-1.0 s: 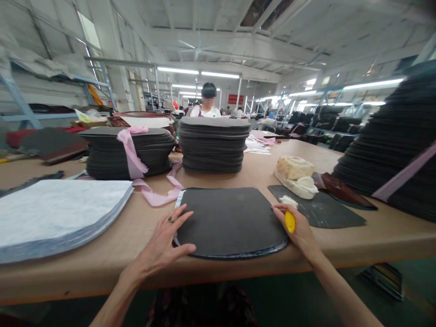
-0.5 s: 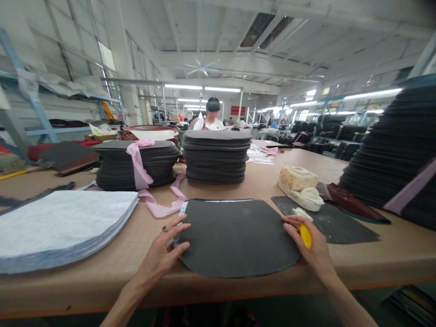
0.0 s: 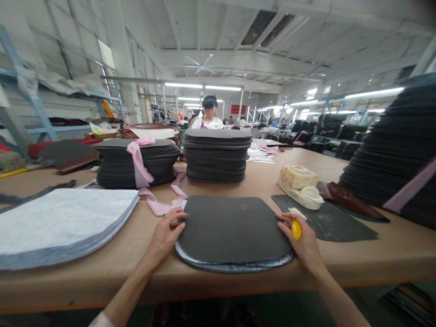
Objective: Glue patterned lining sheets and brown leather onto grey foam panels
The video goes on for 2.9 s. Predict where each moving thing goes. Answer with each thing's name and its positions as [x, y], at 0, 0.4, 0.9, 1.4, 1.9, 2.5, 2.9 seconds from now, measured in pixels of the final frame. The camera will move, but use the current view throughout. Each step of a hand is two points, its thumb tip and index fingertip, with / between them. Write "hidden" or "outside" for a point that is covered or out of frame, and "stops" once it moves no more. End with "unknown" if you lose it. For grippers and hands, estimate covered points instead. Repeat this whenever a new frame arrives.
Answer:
left hand: [185, 223]/[188, 217] [185, 221]/[186, 216] [179, 222]/[184, 217] [205, 251]/[208, 236] [217, 258]/[221, 247] [220, 256]/[222, 250] [234, 263]/[240, 245]
right hand: [279, 222]/[283, 218] [277, 224]/[281, 220] [276, 224]/[278, 218] [283, 216]/[282, 216] [289, 216]/[286, 218] stops

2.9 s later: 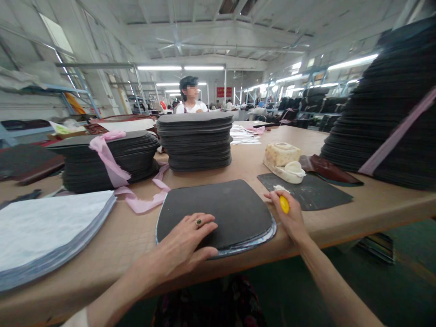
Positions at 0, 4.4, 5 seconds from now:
yellow-handled glue brush: [283, 200] [308, 168] [315, 162]
right hand: [272, 194]/[270, 197] [304, 170]/[297, 168] [306, 166]/[301, 163]

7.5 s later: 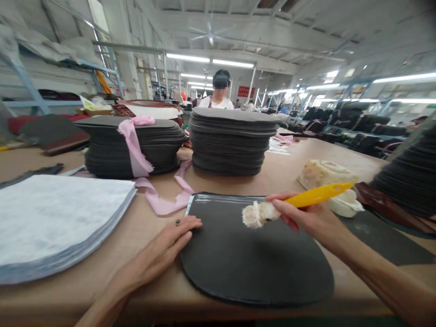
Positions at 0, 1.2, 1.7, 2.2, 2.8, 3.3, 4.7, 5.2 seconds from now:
yellow-handled glue brush: [294, 202] hidden [209, 288] [115, 242] [72, 231] [75, 218] [55, 238] outside
blue-patterned white lining sheet: [58, 213] [58, 213] [36, 224] [31, 219] [17, 220] [18, 220] hidden hidden
left hand: [191, 239]/[203, 228] [183, 248]/[193, 230] [65, 247]/[62, 259] [41, 241]/[34, 245] [22, 239]/[30, 240] [38, 224]/[18, 239] unknown

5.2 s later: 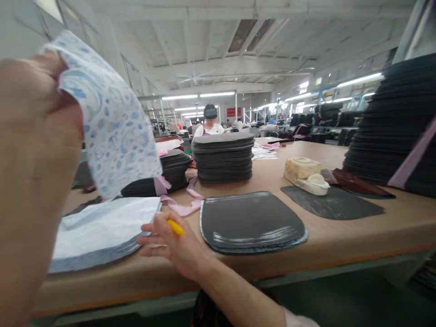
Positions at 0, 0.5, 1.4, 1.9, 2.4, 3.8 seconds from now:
yellow-handled glue brush: [172, 224] [292, 179] [266, 175] [305, 186] [303, 203] [302, 205]
blue-patterned white lining sheet: hidden [218, 128] [232, 133] [248, 187] [249, 208] [251, 208]
right hand: [153, 219]/[154, 225] [278, 160]/[273, 166] [252, 167]/[261, 170] [289, 194]/[294, 187] [289, 210]/[292, 205] [291, 211]/[292, 205]

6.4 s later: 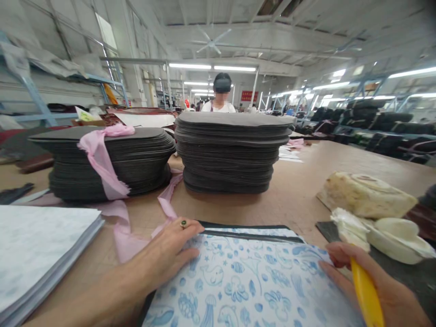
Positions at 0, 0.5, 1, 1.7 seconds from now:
yellow-handled glue brush: [360, 271] [358, 266] [357, 262] [338, 257]
blue-patterned white lining sheet: [249, 291] [259, 287] [244, 284] [239, 279]
left hand: [193, 246]/[204, 232] [234, 266]/[246, 230] [186, 244]/[191, 221] [181, 239]/[185, 244]

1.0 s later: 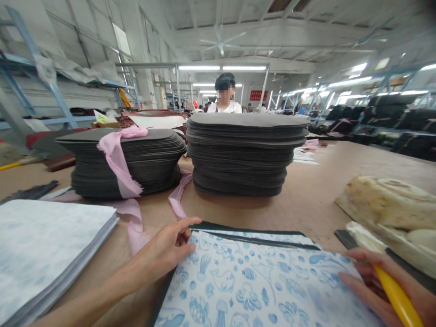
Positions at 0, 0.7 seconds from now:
yellow-handled glue brush: [385, 277] [362, 269]
left hand: [196, 245]/[201, 223] [192, 240]/[195, 246]
right hand: [339, 272]/[344, 257] [325, 265]/[328, 250]

